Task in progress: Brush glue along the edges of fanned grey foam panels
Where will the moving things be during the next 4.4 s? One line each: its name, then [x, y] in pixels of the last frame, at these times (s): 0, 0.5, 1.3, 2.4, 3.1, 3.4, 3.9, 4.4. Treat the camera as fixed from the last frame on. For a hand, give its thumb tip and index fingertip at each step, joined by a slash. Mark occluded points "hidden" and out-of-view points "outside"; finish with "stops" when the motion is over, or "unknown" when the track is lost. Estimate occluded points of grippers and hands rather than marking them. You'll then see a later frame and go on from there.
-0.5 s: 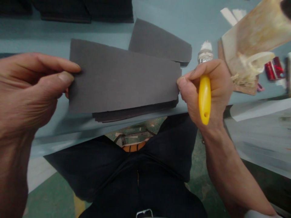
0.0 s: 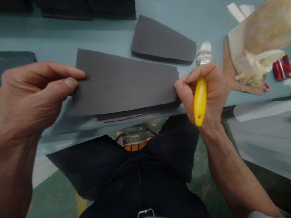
yellow-handled glue brush: [201, 85] [203, 85] [203, 89] [203, 90] stops
grey foam panel: [126, 84] [131, 84] [135, 88] [137, 90] stops
right hand: [175, 84]/[183, 84] [177, 84]/[186, 83] [180, 88]/[188, 87] [181, 89]/[188, 87] [179, 89]/[187, 89] [179, 90]/[188, 89] [180, 91]/[190, 89] [181, 92]/[191, 89]

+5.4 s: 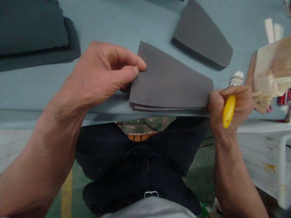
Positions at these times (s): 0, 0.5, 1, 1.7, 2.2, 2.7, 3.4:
left hand: [140, 73]/[147, 69] [141, 67]/[148, 61] [140, 71]/[145, 65] [138, 72]/[144, 66] [136, 72]/[144, 67] [139, 67]/[140, 62] [137, 69]/[139, 60]

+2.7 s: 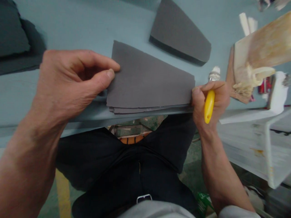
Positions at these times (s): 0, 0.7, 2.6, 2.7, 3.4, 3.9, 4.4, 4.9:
yellow-handled glue brush: [211, 96] [214, 95] [213, 98] [213, 99] [209, 102] stops
grey foam panel: [150, 81] [150, 81] [150, 83] [152, 84] [151, 87] [154, 89] [153, 93] [147, 89]
left hand: [112, 71]/[116, 65] [112, 72]/[115, 63] [112, 72]/[115, 65] [112, 73]/[117, 67] [103, 71]/[111, 66] [100, 86]/[104, 82] [101, 80]/[107, 81] [103, 77]/[104, 78]
right hand: [193, 91]/[200, 91] [194, 89]/[203, 93] [193, 93]/[201, 95] [193, 94]/[201, 95] [188, 97]/[199, 98] [188, 97]/[197, 98] [187, 96]/[195, 100] [188, 96]/[197, 99]

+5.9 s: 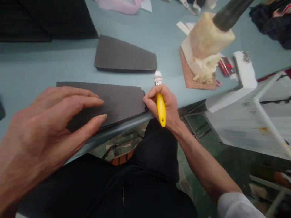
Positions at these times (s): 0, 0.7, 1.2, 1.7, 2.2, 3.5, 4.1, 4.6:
left hand: [99, 115]/[102, 107] [118, 115]/[117, 104] [122, 115]/[117, 104] [127, 119]/[121, 102] [128, 118]/[121, 103] [130, 107]/[119, 103] [130, 109]/[116, 100] [130, 110]/[116, 101]

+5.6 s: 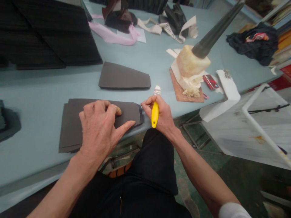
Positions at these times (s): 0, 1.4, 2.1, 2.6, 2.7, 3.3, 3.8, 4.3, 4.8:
yellow-handled glue brush: [156, 107] [143, 113] [134, 116] [129, 117] [128, 116] [125, 118] [124, 117] [122, 117] [115, 146]
left hand: [132, 122]/[118, 116] [126, 120]/[119, 116] [107, 111]/[110, 104] [10, 126]/[40, 110] [13, 130]/[35, 112] [18, 131]/[27, 116] [11, 136]/[55, 119] [101, 149]/[94, 129] [97, 149]/[94, 130]
right hand: [143, 106]/[146, 105] [127, 113]/[130, 110] [121, 115]/[124, 112] [117, 117]/[119, 114] [116, 117]/[117, 114] [116, 120]/[113, 120] [116, 119]/[112, 120] [114, 118]/[110, 120] [102, 146]/[100, 147]

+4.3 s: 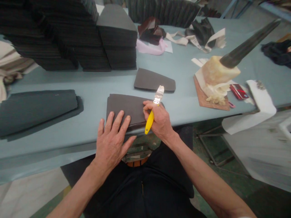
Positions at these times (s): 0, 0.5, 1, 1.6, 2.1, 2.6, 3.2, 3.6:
yellow-handled glue brush: [154, 110] [144, 133] [177, 115] [167, 111] [166, 111] [166, 110] [170, 111] [158, 118]
left hand: [132, 134]/[129, 117] [129, 134]/[129, 118] [110, 112]/[96, 102] [122, 105]/[107, 97] [115, 110]/[110, 99] [116, 113]/[111, 100] [113, 92]/[115, 88] [123, 94]/[124, 96]
right hand: [146, 110]/[144, 111] [134, 132]/[133, 131] [164, 112]/[169, 107] [153, 109]/[160, 102] [153, 111]/[160, 103] [153, 109]/[160, 103] [153, 113]/[162, 105] [141, 125]/[147, 117]

